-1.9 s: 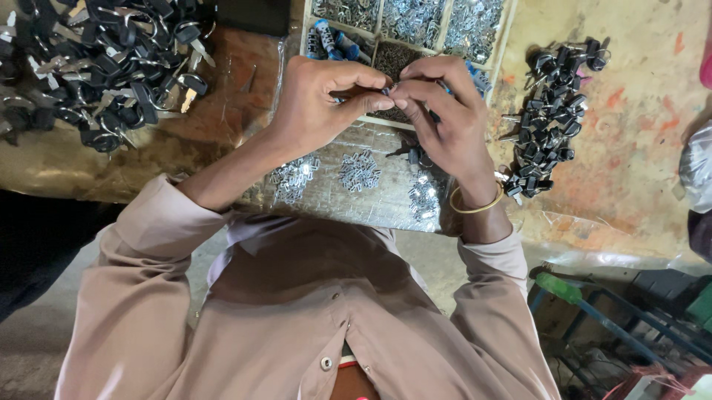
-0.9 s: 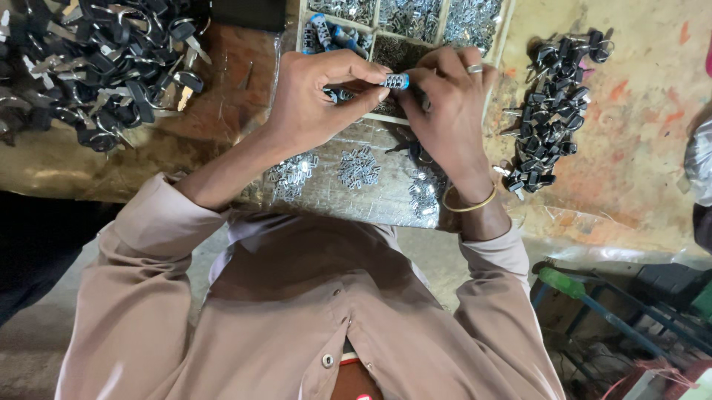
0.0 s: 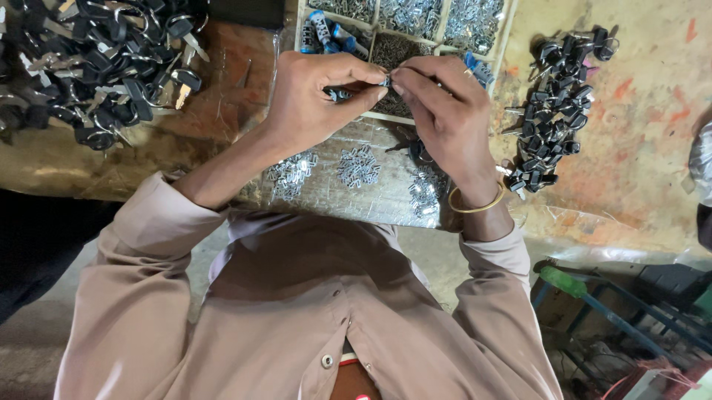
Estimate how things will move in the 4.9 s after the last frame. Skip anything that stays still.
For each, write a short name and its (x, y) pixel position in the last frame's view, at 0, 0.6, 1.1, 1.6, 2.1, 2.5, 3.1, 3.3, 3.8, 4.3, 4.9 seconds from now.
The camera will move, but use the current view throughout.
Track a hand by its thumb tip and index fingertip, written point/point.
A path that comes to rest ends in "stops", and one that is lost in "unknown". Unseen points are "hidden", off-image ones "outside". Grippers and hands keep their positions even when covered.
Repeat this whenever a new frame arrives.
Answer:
small metal lock cylinder with blue end: (386, 82) (393, 84) (394, 78) (375, 111) (344, 224) (347, 220) stops
left hand: (380, 91)/(381, 73) (380, 92)/(379, 78) (381, 87)/(377, 74) (358, 119)/(355, 108) (335, 231)/(336, 215) (338, 228)/(338, 215) stops
right hand: (399, 90)/(401, 76) (408, 84)/(404, 72) (430, 107)/(429, 85) (404, 198)/(418, 188) (380, 235)/(407, 202) (390, 232)/(394, 227) (361, 225)/(366, 220) (356, 224)/(370, 216) (373, 227)/(380, 216) (373, 225)/(378, 218) (356, 226)/(360, 216)

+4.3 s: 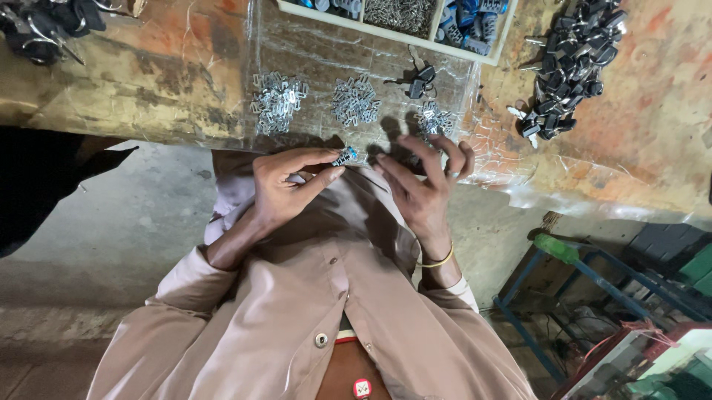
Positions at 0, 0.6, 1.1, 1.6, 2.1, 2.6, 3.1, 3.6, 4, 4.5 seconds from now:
small metal lock cylinder with blue end: (345, 157) (346, 158) (346, 158) (330, 154) (333, 152) (331, 152) (288, 141) (313, 148) (319, 150) (325, 152)
left hand: (335, 170)/(333, 152) (335, 170)/(334, 152) (334, 172)/(335, 158) (321, 166)/(318, 150) (325, 165)/(322, 146) (322, 165)/(321, 150) (283, 161)/(275, 141) (305, 163)/(300, 145) (312, 163)/(307, 145) (316, 165)/(313, 150)
right hand: (376, 170)/(383, 161) (357, 171)/(363, 158) (353, 171)/(359, 160) (356, 171)/(363, 157) (355, 163)/(357, 156) (335, 165)/(344, 154) (314, 136)/(316, 109) (338, 167)/(334, 157) (329, 160)/(336, 149) (336, 163)/(347, 146)

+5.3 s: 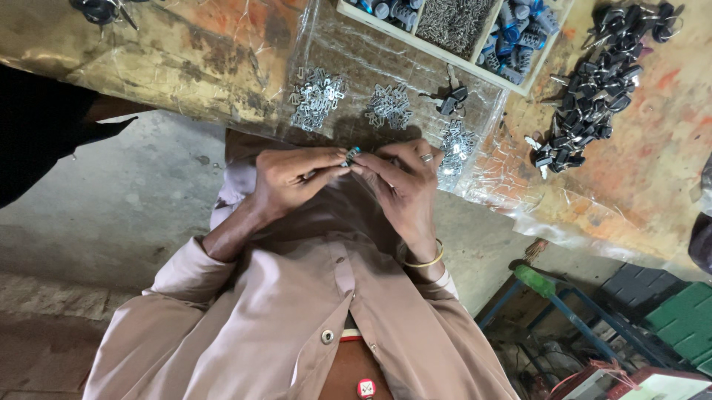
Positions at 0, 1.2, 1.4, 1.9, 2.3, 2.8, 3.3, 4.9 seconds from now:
small metal lock cylinder with blue end: (350, 157) (352, 155) (352, 155) (349, 152) (349, 151) (349, 152) (357, 157) (365, 162)
pair of black-headed keys on a ring: (452, 99) (452, 99) (452, 99) (452, 99) (452, 99) (452, 99) (452, 99) (401, 170)
left hand: (341, 170)/(340, 153) (339, 167)/(340, 151) (341, 166)/(341, 152) (340, 167)/(336, 149) (340, 165)/(336, 149) (340, 165)/(337, 148) (343, 173)/(343, 159) (361, 167)/(359, 151)
right hand: (357, 171)/(365, 154) (357, 165)/(369, 153) (358, 170)/(363, 160) (359, 173)/(389, 132) (375, 177)/(383, 161) (368, 168)/(371, 157) (355, 176)/(373, 146) (373, 172)/(377, 155)

